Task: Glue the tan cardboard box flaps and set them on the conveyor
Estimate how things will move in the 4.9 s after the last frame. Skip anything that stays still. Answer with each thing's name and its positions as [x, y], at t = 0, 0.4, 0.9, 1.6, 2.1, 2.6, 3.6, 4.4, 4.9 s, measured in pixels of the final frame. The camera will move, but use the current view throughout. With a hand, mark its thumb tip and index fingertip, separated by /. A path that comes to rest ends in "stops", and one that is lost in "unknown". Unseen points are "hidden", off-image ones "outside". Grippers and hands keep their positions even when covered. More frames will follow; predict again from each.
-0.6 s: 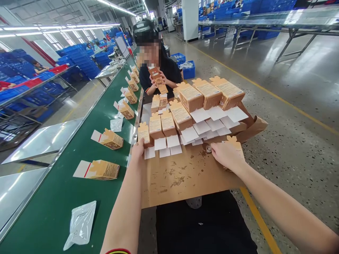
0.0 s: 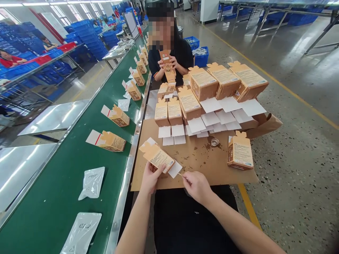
thin glue swab: [182, 176] [183, 171] [195, 177] [195, 176] [209, 177] [217, 169] [188, 172] [196, 174] [196, 178]
tan cardboard box: [158, 157] [161, 158] [171, 165] [105, 161] [120, 109] stops
tan cardboard box: hidden hidden [153, 110] [153, 110] [153, 110] [151, 112] [167, 154] [175, 164] [150, 167]
left hand: [165, 163]/[159, 158] [168, 166]/[158, 159] [173, 173]/[159, 167] [123, 164]/[103, 167] [116, 160]/[93, 166] [149, 119]/[147, 122] [173, 164]/[165, 157] [176, 173]/[163, 163] [159, 167]/[145, 163]
right hand: [186, 176]/[184, 182] [188, 173]/[187, 181] [198, 178]/[198, 189] [199, 178]/[199, 187] [214, 180]/[211, 185] [222, 172]/[218, 177] [195, 173]/[193, 179] [200, 177]/[197, 183] [200, 180]/[198, 186]

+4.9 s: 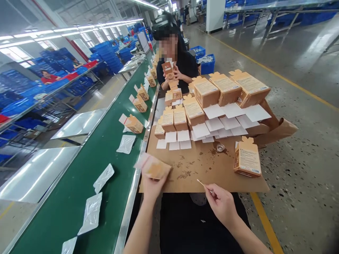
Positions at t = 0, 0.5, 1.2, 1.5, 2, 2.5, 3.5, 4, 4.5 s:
thin glue swab: [202, 184] [207, 181] [213, 183] [197, 185] [188, 182] [202, 185] [209, 183] [215, 183] [188, 183]
tan cardboard box: [156, 169] [113, 166] [120, 150] stops
tan cardboard box: [160, 129] [160, 129] [153, 132] [162, 161] [167, 163] [175, 172] [115, 161] stops
tan cardboard box: hidden hidden [157, 124] [157, 124] [157, 124] [157, 124] [157, 124] [149, 133] [168, 161]
left hand: [165, 172]/[152, 167] [125, 173]/[99, 177] [152, 138]/[151, 140] [163, 167]/[160, 162] [175, 172]/[163, 167] [180, 181]/[165, 175] [141, 148]/[136, 148] [147, 142]/[145, 143] [174, 169]/[166, 160]
right hand: [207, 187]/[204, 193] [212, 185]/[211, 192] [217, 188]/[216, 195] [202, 187]/[200, 194] [191, 185]/[191, 192] [206, 188]/[204, 197] [214, 186]/[213, 194] [218, 187]/[217, 194] [193, 184]/[192, 194]

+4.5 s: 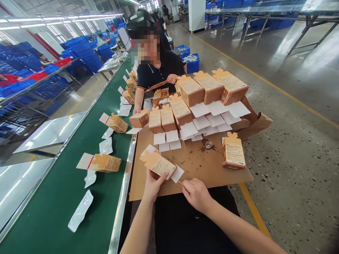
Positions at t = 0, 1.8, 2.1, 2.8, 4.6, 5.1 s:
thin glue swab: [181, 183] [212, 160] [213, 145] [213, 144] [204, 177] [210, 162]
tan cardboard box: [159, 164] [112, 109] stops
tan cardboard box: [139, 119] [139, 119] [148, 131] [143, 166] [112, 188] [105, 141]
left hand: [166, 170]/[158, 162] [122, 174]/[109, 178] [148, 131]/[146, 134] [150, 174]/[149, 166] [140, 183]/[126, 182] [117, 187]/[96, 195]
right hand: [186, 183]/[185, 192] [215, 164]/[214, 170] [216, 146]/[215, 151] [215, 143]/[216, 150] [207, 179]/[207, 185] unknown

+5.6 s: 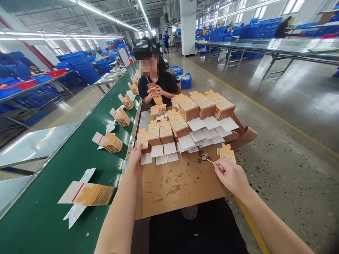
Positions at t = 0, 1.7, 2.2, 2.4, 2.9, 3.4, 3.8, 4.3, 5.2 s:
thin glue swab: [210, 161] [195, 190] [198, 181] [195, 182] [210, 174] [227, 173] [226, 174] [227, 176] [209, 156]
tan cardboard box: hidden [158, 183] [93, 193] [96, 187] [95, 175] [99, 170] [121, 132] stops
tan cardboard box: hidden hidden hidden hidden hidden [141, 103] [141, 103] [137, 140] [152, 179]
right hand: [216, 165]/[216, 170] [199, 192]/[199, 201] [200, 184]/[201, 191] [199, 184]/[200, 191] [215, 179]/[215, 186] [229, 176]/[228, 180] [230, 176]/[228, 180] [232, 181]/[230, 186] [211, 157]/[213, 163]

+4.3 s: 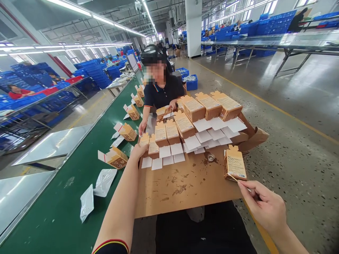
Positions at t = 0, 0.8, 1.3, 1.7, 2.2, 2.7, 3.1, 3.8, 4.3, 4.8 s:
thin glue swab: [235, 179] [216, 157] [182, 201] [195, 191] [203, 192] [203, 189] [216, 187] [197, 196] [185, 195] [197, 198]
tan cardboard box: [144, 141] [159, 178] [164, 176] [169, 183] [161, 182] [143, 159] [126, 136] stops
tan cardboard box: hidden hidden hidden hidden [148, 141] [148, 141] [148, 141] [155, 177] [163, 180] [169, 187]
left hand: [148, 144]/[143, 144] [163, 186]/[161, 178] [169, 183]/[161, 176] [176, 195]/[163, 184] [165, 191]/[152, 185] unknown
right hand: [241, 183]/[238, 189] [218, 158]/[220, 164] [185, 201]/[185, 211] [200, 193]/[199, 202] [207, 194]/[207, 202] [207, 191]/[208, 200] [220, 191]/[220, 197] [203, 197]/[202, 206] [189, 198]/[190, 209] [201, 199]/[202, 212]

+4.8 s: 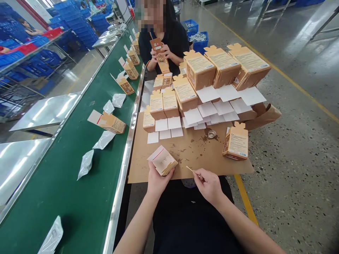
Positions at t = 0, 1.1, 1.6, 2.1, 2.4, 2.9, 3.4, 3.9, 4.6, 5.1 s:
thin glue swab: [191, 170] [218, 147] [215, 135] [216, 134] [217, 134] [209, 153] [180, 173] [197, 170] [198, 167] [203, 162]
tan cardboard box: [164, 161] [101, 156] stops
tan cardboard box: hidden [142, 113] [141, 115] [135, 135] [146, 162] [145, 164] [161, 151] [168, 163] [94, 182] [90, 167]
left hand: [173, 169]/[158, 163] [133, 132]/[127, 131] [149, 127]/[149, 128] [144, 152]/[144, 152] [148, 182]/[148, 176] [146, 167]/[147, 161] [166, 156]/[156, 152] [176, 170]/[165, 162] [116, 175]/[96, 180] [125, 157]/[121, 156]
right hand: [195, 171]/[195, 181] [223, 150]/[220, 156] [217, 136]/[218, 142] unknown

